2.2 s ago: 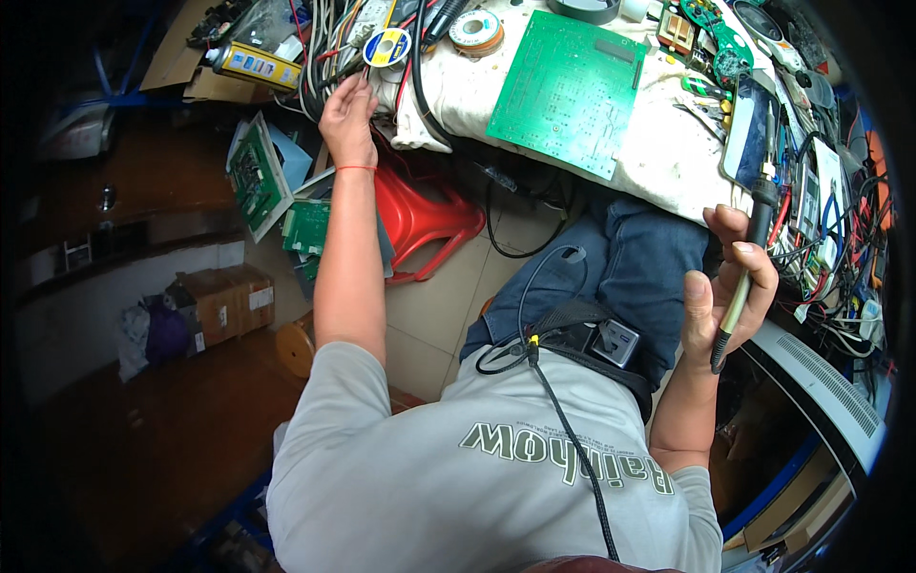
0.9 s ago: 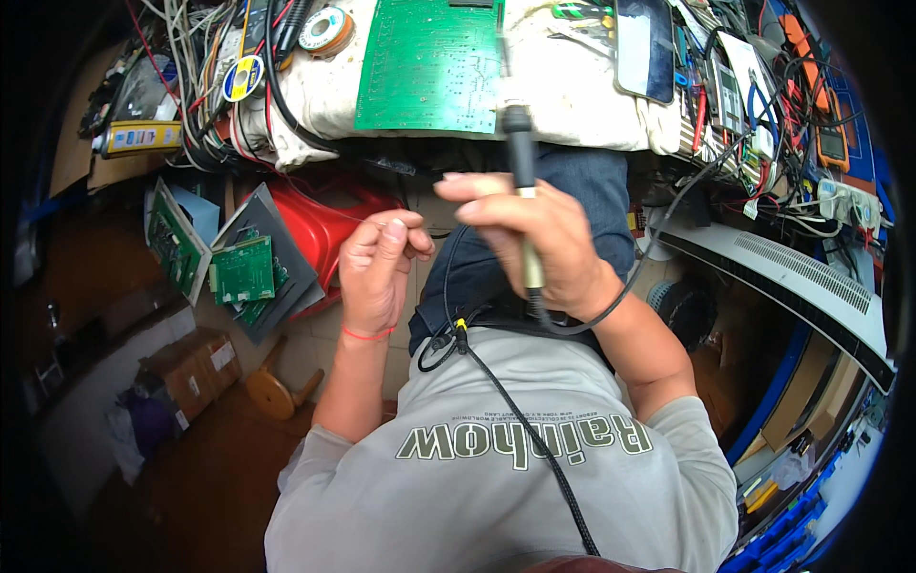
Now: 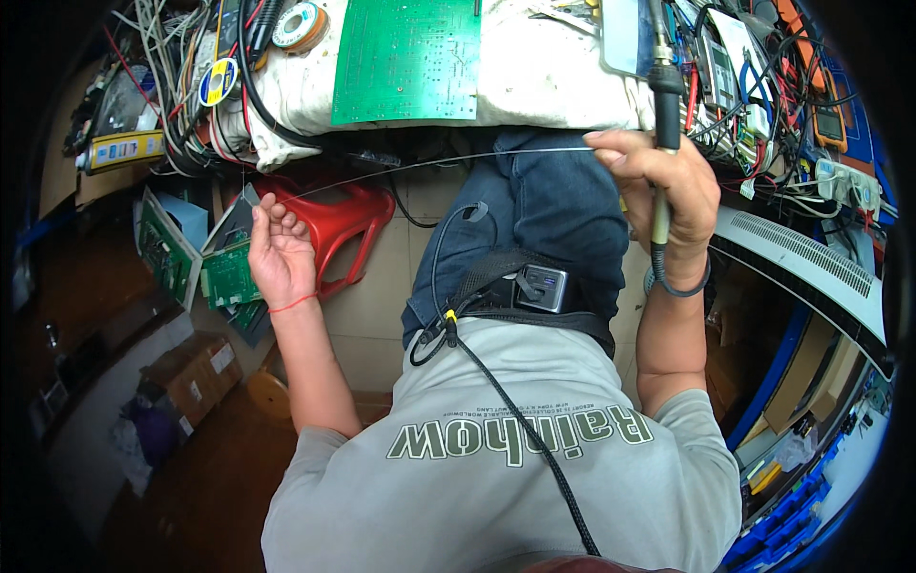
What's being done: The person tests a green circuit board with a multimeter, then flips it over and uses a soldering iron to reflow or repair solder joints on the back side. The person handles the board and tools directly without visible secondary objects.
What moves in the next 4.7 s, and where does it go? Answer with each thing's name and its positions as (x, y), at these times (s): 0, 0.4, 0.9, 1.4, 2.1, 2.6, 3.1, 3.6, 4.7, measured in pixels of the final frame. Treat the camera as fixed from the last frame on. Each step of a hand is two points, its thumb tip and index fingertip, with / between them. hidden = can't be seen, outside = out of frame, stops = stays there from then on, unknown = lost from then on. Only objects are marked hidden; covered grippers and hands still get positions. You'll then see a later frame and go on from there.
large green circuit board: (408, 52) (408, 52) (408, 52) (414, 46) (439, 37) (456, 31) (495, 27) (528, 10) (428, 57)
soldering iron: (667, 112) (623, 129) (561, 93) (526, 64) (565, 74) (576, 68) (588, 53) (619, 41) (784, 92)
piece of thin solder wire: (437, 160) (433, 173) (398, 157) hidden hidden (376, 49) outside hidden hidden
left hand: (253, 211)/(268, 196) (309, 202)/(319, 216) (372, 127)/(353, 117) (329, 116)/(335, 110) (442, 96)/(403, 62) (482, 80)/(434, 45) outside outside (391, 142)/(389, 116)
right hand: (609, 157)/(618, 161) (568, 189)/(581, 187) (523, 155)/(531, 145) (496, 120)/(502, 108) (514, 119)/(536, 113) (516, 116)/(539, 107) (528, 90)/(547, 85) (563, 63)/(580, 64) (850, 117)/(827, 84)

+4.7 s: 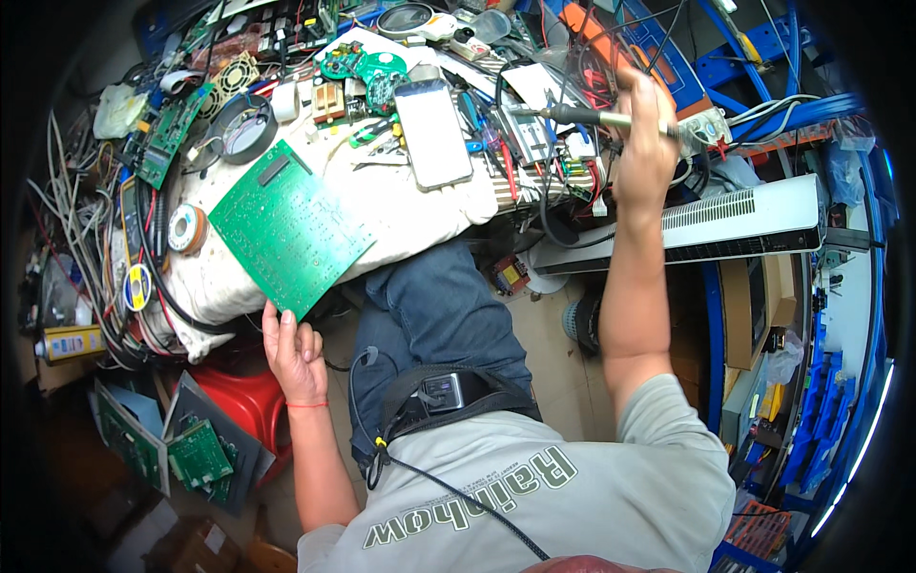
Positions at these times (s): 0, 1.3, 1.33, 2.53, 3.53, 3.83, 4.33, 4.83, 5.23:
large green circuit board: (291, 229) (291, 238) (291, 237) (274, 251) (317, 238) (319, 239) (319, 241) (308, 238) (285, 244)
piece of thin solder wire: hidden hidden hidden (253, 342) (323, 330) (324, 330) (328, 327) (295, 326) (274, 325)
blue-handled cutting pliers: (558, 114) (558, 114) (558, 114) (549, 61) (401, 255) (396, 255) (395, 256) (429, 251) (469, 200)
left hand: (285, 314)/(277, 290) (296, 328)/(292, 303) (296, 328)/(292, 303) (300, 331)/(282, 300) (372, 311)/(313, 271) (373, 310)/(313, 270) (379, 310)/(317, 270) (366, 304)/(308, 268) (301, 328)/(282, 295)
right hand: (643, 87)/(614, 74) outside outside/(464, 6) (584, 73)/(577, 63) (410, 269)/(402, 240) (405, 267)/(398, 241) (394, 263)/(398, 249) (414, 259)/(422, 250) (479, 210)/(468, 188)

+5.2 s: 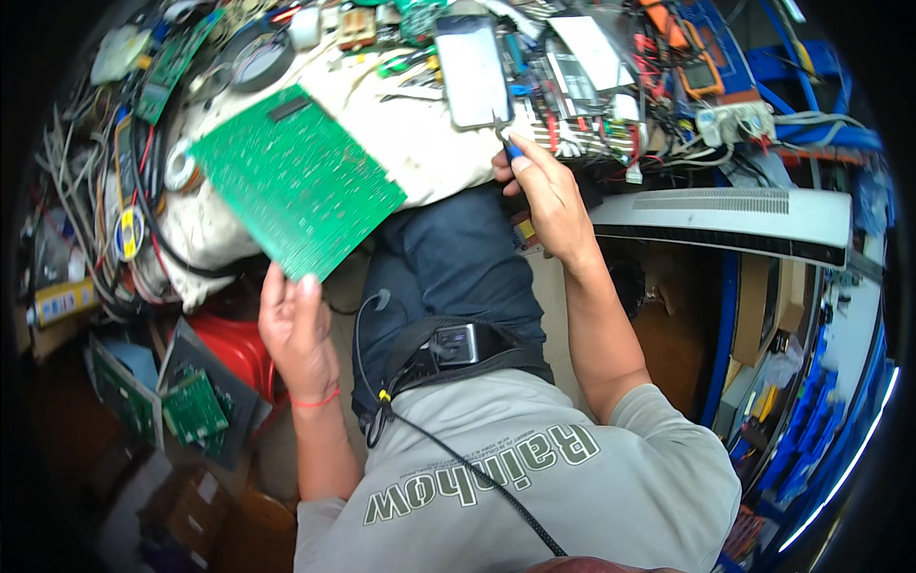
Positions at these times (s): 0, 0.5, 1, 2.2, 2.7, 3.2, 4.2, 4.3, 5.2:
large green circuit board: (296, 180) (302, 159) (305, 153) (303, 154) (305, 159) (300, 163) stops
soldering iron: hidden hidden hidden outside (747, 92) (685, 127) (544, 141) (530, 138) (499, 162)
piece of thin solder wire: (278, 271) (254, 269) hidden hidden hidden hidden hidden hidden (351, 198)
blue-handled cutting pliers: (510, 146) (540, 45) (527, 37) stops
left hand: (309, 275)/(289, 237) (296, 259)/(292, 231) (299, 265)/(294, 237) (309, 251)/(307, 226) (306, 241)/(304, 219) (317, 235)/(315, 217) (278, 260)/(288, 250) (293, 250)/(296, 240) (333, 216)/(328, 211)
right hand: (519, 159)/(506, 134) (539, 50)/(557, 30) outside outside (767, 133)/(772, 110) (707, 155)/(713, 128) (593, 136)/(582, 124) (581, 143)/(567, 140) (524, 171)/(515, 152)

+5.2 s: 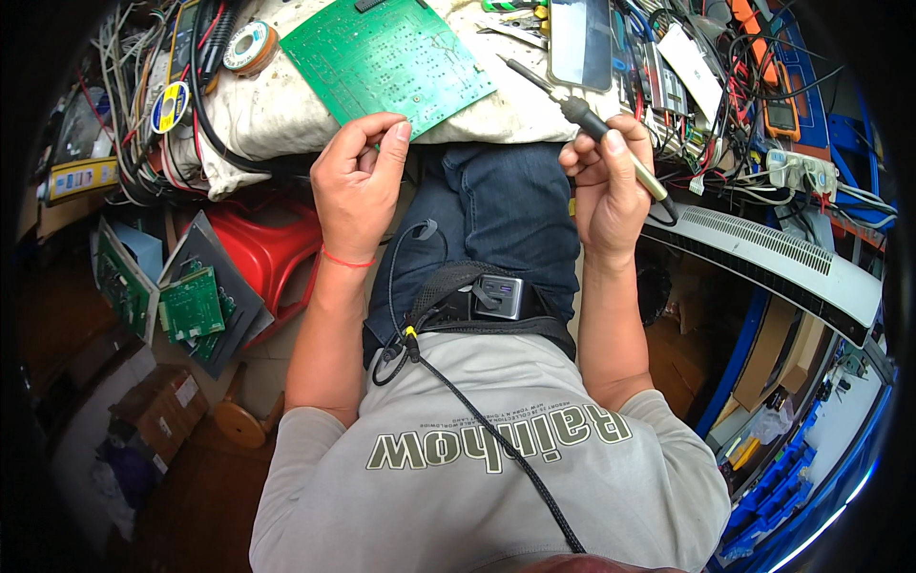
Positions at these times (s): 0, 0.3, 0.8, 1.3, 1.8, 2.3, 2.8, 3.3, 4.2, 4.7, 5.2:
large green circuit board: (386, 67) (386, 67) (386, 67) (386, 67) (386, 67) (386, 67) (386, 67) (386, 67) (386, 67) (385, 50) (199, 78)
soldering iron: (590, 123) (558, 118) (527, 119) (517, 116) (515, 117) (519, 116) (523, 116) (517, 116) (541, 118) (572, 122) (586, 134)
piece of thin solder wire: (426, 115) (432, 94) (449, 73) (447, 71) (448, 72) (448, 72) (447, 71) (452, 71) hidden hidden hidden
left hand: (403, 128)/(398, 121) (410, 113)/(405, 108) (425, 84)/(419, 85) (429, 83)/(422, 86) (429, 83)/(421, 87) (430, 85)/(423, 89) (431, 83)/(421, 87) (436, 80)/(427, 84) (422, 96)/(407, 85) (391, 135)/(388, 104) (214, 162)/(203, 138)
right hand: (613, 138)/(606, 119) (559, 131)/(566, 108) (520, 133)/(533, 108) (513, 133)/(525, 106) (509, 135)/(521, 111) unknown

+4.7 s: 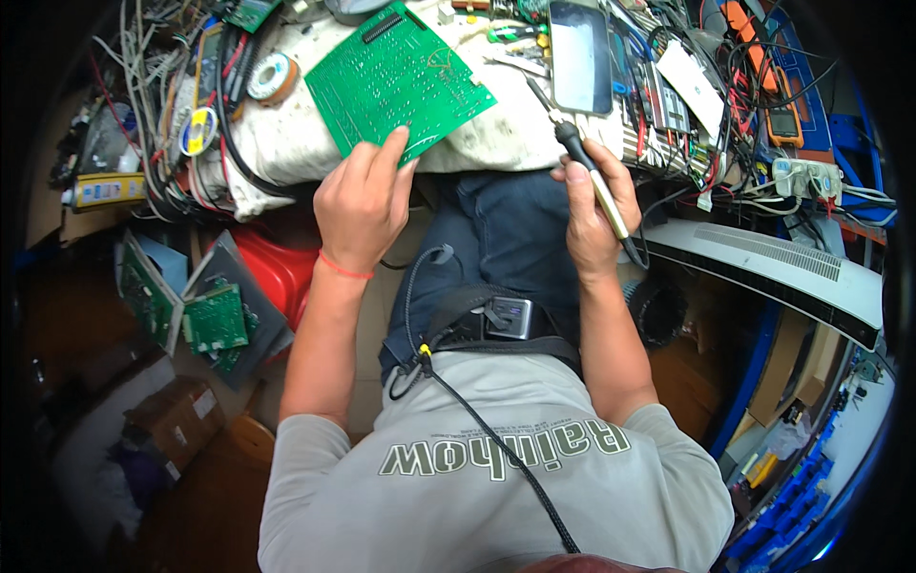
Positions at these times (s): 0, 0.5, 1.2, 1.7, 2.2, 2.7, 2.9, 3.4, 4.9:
large green circuit board: (398, 86) (232, 107) (224, 115) (230, 110) (353, 109) (369, 116) (370, 120) (372, 122) (365, 133)
soldering iron: (575, 148) (590, 158) (582, 159) (577, 160) (580, 159) (577, 161) (568, 159) (543, 177) (499, 160)
left hand: (407, 164)/(403, 136) (243, 186)/(231, 163) (219, 194)/(229, 182) (228, 196)/(231, 178) (335, 200)/(332, 169) (354, 207)/(348, 183) (369, 223)/(372, 217) (406, 164)/(421, 146) (398, 176)/(415, 161)
right hand: (567, 167)/(583, 142) (585, 174)/(596, 150) (579, 174)/(587, 148) (575, 175)/(583, 150) (576, 175)/(587, 151) (571, 176)/(585, 152) (561, 176)/(575, 150) (539, 196)/(550, 169) (511, 163)/(501, 147)

